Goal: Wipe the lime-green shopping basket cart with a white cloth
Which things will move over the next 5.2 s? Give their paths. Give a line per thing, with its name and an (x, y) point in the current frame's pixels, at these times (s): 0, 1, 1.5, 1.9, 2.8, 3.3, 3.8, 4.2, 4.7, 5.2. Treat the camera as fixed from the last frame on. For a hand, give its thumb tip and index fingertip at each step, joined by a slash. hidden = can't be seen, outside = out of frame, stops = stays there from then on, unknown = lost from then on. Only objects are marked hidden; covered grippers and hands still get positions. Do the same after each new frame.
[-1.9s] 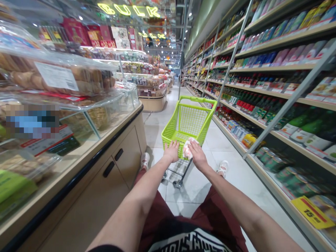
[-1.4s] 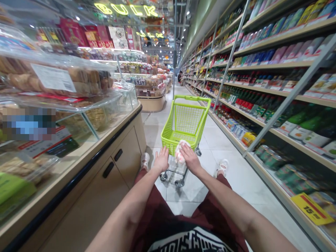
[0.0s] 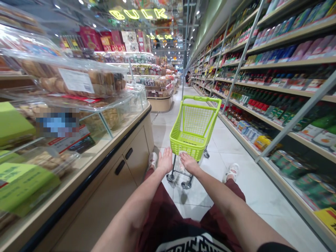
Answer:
lime-green shopping basket cart: (193, 134) (193, 134) (193, 133) (194, 135) (196, 136) (197, 136) (197, 136) (200, 137) (198, 133) (198, 134)
white cloth: (182, 157) (181, 149) (192, 147) (200, 150) (198, 151) (209, 148) (204, 152) (192, 153) (200, 151) (206, 152)
left hand: (171, 163)/(171, 150) (173, 161)/(174, 148) (180, 153)/(181, 140) (185, 156)/(186, 143) (183, 159)/(185, 146) (184, 160)/(186, 147) (184, 161)/(187, 148) (188, 163)/(190, 150) (195, 157)/(200, 145) (205, 154)/(206, 149)
right hand: (182, 161)/(178, 157) (183, 156)/(178, 151) (196, 151)/(192, 144) (206, 151)/(202, 145) (203, 154)/(198, 147) (212, 153)/(208, 146) (207, 156)/(204, 149) (190, 160)/(191, 148) (201, 156)/(202, 144) (209, 161)/(208, 146)

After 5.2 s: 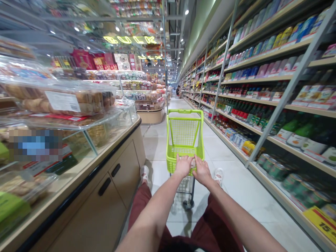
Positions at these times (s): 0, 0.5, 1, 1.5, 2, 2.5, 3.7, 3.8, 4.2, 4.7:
lime-green shopping basket cart: (185, 144) (184, 144) (185, 145) (185, 146) (182, 146) (177, 145) (173, 144) stops
white cloth: (193, 162) (190, 163) (189, 164) (176, 162) (180, 160) (183, 157) (175, 156) (183, 157) (184, 169) (189, 155)
left hand: (191, 164)/(193, 158) (186, 163)/(191, 159) (186, 164)/(190, 160) (174, 163)/(178, 159) (180, 165)/(184, 160) (184, 160)/(187, 158) (174, 160)/(179, 155) (181, 163)/(184, 155) (186, 169)/(186, 167) (180, 170)/(181, 165)
right hand: (196, 170)/(194, 156) (196, 172)/(193, 158) (196, 171)/(194, 158) (192, 163)/(193, 158) (197, 161)/(197, 155) (194, 167)/(191, 160) (188, 162)/(187, 155) (185, 161)/(185, 154) (188, 169)/(186, 162) (192, 168)/(186, 162)

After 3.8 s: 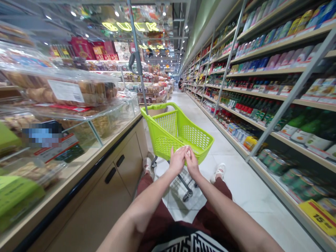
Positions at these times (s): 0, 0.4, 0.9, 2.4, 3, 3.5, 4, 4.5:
white cloth: (186, 150) (187, 162) (193, 148) (186, 157) (186, 148) (186, 149) (187, 158) (187, 145)
left hand: (184, 156)/(188, 148) (189, 162)/(189, 160) (183, 162)/(184, 158) (178, 167)/(180, 158) (178, 163)/(180, 153) (179, 163)/(182, 153) (178, 164)/(181, 154) (174, 163)/(178, 152)
right hand: (188, 154)/(189, 147) (191, 162)/(189, 155) (195, 161)/(189, 155) (190, 166)/(184, 161) (189, 159)/(184, 153) (190, 160)/(184, 153) (191, 165)/(185, 160) (191, 156)/(186, 150)

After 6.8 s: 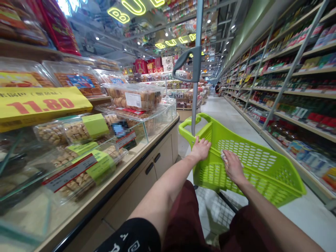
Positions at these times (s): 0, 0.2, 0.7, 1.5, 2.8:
lime-green shopping basket cart: (236, 160) (230, 160) (227, 159) stops
white cloth: (224, 155) (230, 160) (220, 154) (219, 158) (209, 143)
left hand: (207, 151)/(211, 143) (204, 151)/(208, 143) (204, 152)/(208, 142) (218, 156)/(223, 152) (208, 149)/(213, 144)
right hand: (228, 161)/(223, 151) (236, 167)/(229, 157) (223, 163)/(220, 152) (232, 175)/(235, 161) (243, 174)/(241, 161)

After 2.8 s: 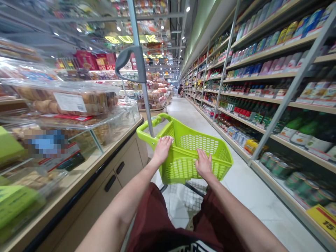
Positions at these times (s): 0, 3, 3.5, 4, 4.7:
lime-green shopping basket cart: (186, 152) (169, 147) (189, 152) (186, 152) (186, 151)
white cloth: (170, 140) hidden (208, 153) (199, 151) (196, 150)
left hand: (169, 146)/(173, 140) (165, 150)/(166, 143) (163, 150)/(167, 139) (164, 151)/(167, 139) (169, 154)/(171, 143)

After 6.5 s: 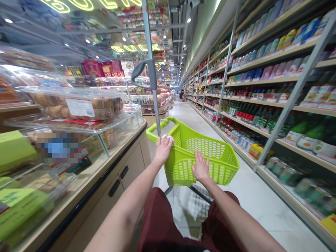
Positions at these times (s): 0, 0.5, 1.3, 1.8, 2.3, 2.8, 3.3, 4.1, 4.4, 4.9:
white cloth: (167, 140) (173, 142) (178, 148) (215, 158) (211, 158) (198, 156) (200, 157) (186, 152) (169, 140) (165, 160)
left hand: (170, 145)/(174, 141) (174, 146)/(179, 142) (180, 154)/(182, 142) (168, 151)/(171, 142) (168, 152)/(172, 142) (168, 152)/(172, 143) (170, 153)/(172, 143) (172, 158)/(174, 146) (159, 161)/(157, 148) (158, 166)/(157, 154)
right hand: (195, 165)/(195, 152) (197, 165)/(196, 153) (181, 154)/(179, 142) (219, 159)/(213, 154) (215, 164)/(211, 158) (204, 161)/(199, 155) (204, 161)/(201, 155) (188, 155)/(185, 149) (174, 145)/(168, 139) (167, 164)/(162, 161)

